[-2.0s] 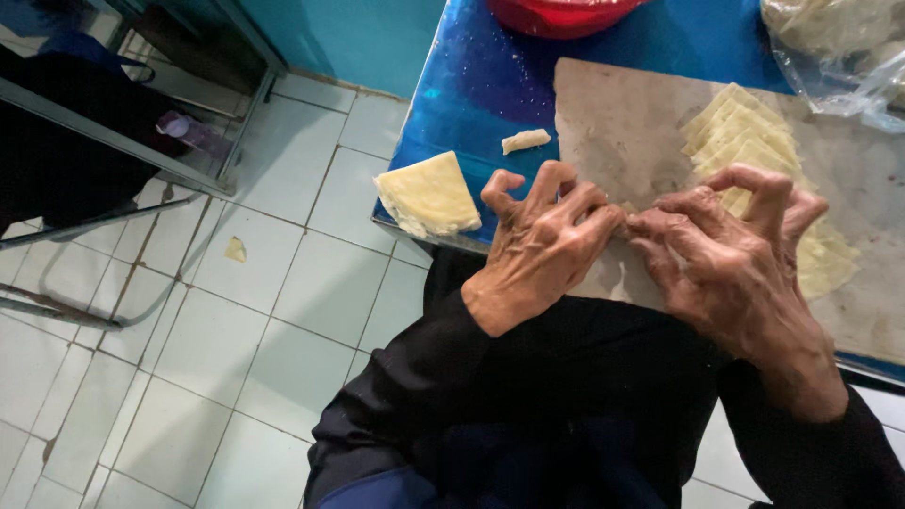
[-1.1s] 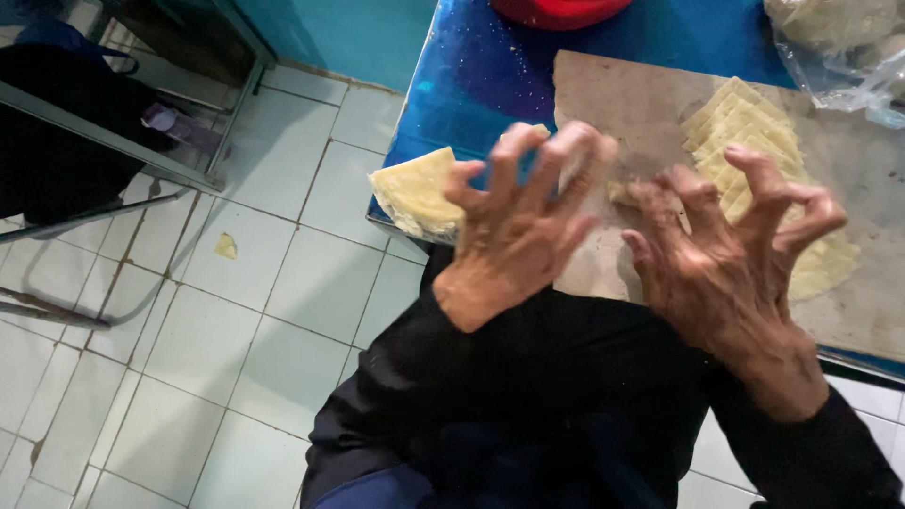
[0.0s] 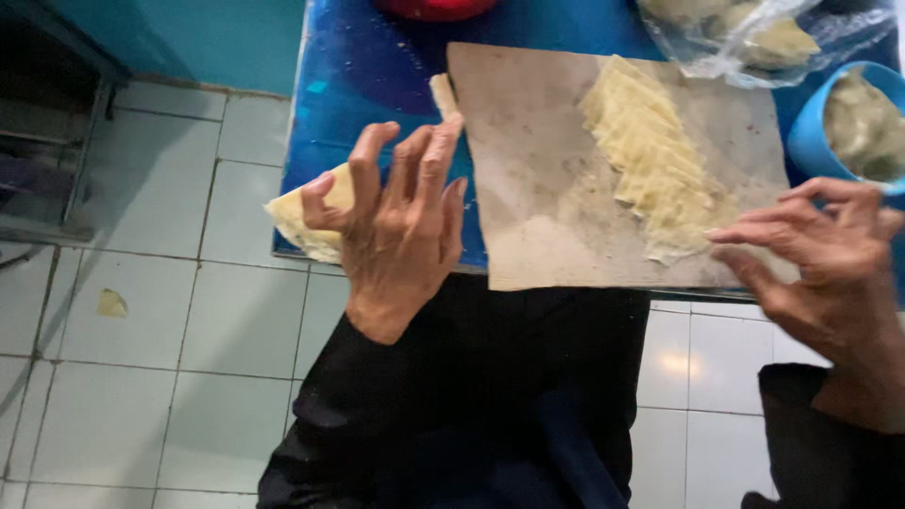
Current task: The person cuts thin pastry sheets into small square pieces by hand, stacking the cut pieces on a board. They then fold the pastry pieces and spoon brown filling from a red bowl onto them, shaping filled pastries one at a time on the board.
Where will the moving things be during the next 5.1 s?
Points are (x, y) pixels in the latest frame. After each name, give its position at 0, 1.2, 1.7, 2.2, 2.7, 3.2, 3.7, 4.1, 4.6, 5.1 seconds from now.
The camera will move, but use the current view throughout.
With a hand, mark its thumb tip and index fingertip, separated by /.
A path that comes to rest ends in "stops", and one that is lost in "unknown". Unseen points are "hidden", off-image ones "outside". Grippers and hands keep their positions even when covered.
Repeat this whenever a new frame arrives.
thin triangular pastry sheet: (690, 230) (785, 134) (604, 191) (543, 217) stops
pale plastic spoon: hidden hidden outside outside outside outside (594, 44) (592, 196) (592, 204) (609, 37)
left hand: (455, 179)/(445, 122) (627, 270)/(654, 207) (533, 156)/(550, 138) (523, 250)/(517, 224) (534, 256)/(527, 211) (541, 259)/(531, 215) (520, 259)/(522, 201) (513, 249)/(498, 217) (501, 247)/(493, 239) (500, 242)/(487, 232)
right hand: (714, 250)/(722, 229) (776, 117)/(760, 119) (579, 159)/(581, 140) (610, 119)/(612, 93) outside outside (694, 19)/(667, 24) (637, 173)/(628, 169) (657, 203)/(644, 195) (675, 63)/(670, 55)

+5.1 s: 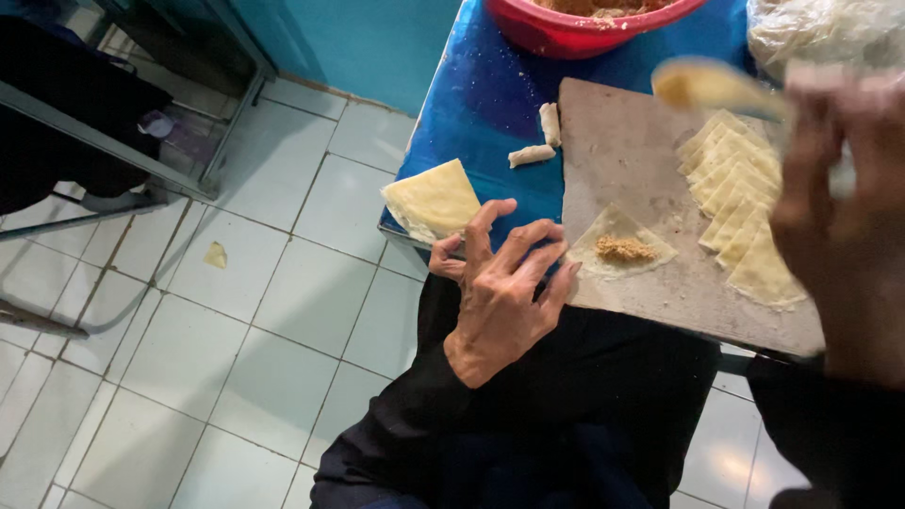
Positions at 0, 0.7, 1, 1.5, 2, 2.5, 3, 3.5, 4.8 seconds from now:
thin triangular pastry sheet: (619, 246) (619, 246) (630, 244) (630, 244) (619, 240) (617, 233) (614, 228) stops
left hand: (571, 266)/(561, 254) (585, 266)/(581, 260) (591, 265)/(587, 260) (594, 264)/(589, 259) (591, 264)/(602, 250) (595, 269)/(600, 263) (591, 267)/(599, 245) (588, 245)/(599, 234) (595, 242)/(611, 230)
right hand: (787, 125)/(784, 117) (681, 234)/(689, 214) (670, 267)/(681, 253) (667, 269)/(682, 256) (642, 273)/(639, 251) (630, 280)/(619, 253) (626, 276)/(615, 250) (621, 259)/(619, 239) (626, 258)/(632, 223)

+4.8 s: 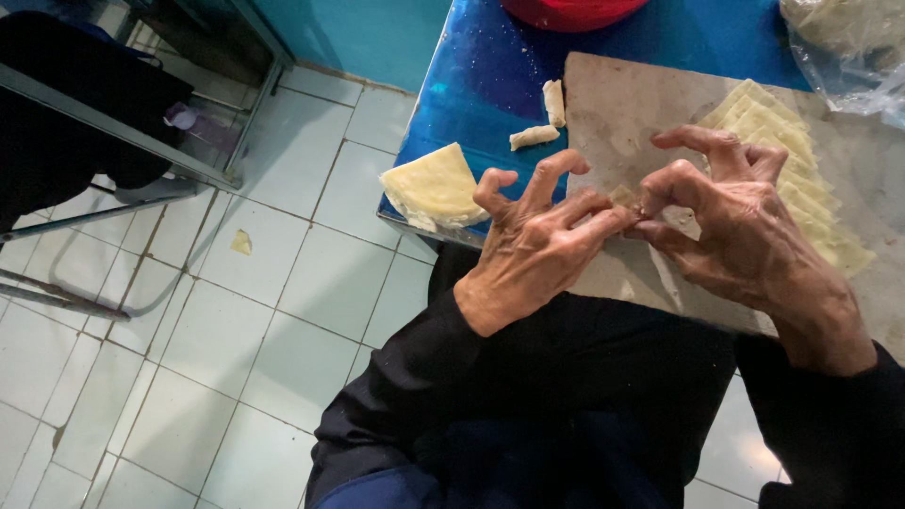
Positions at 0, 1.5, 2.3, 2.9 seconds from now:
right hand: (642, 243)/(648, 206) (654, 243)/(638, 218) (639, 225)/(638, 201) (641, 227)/(639, 208)

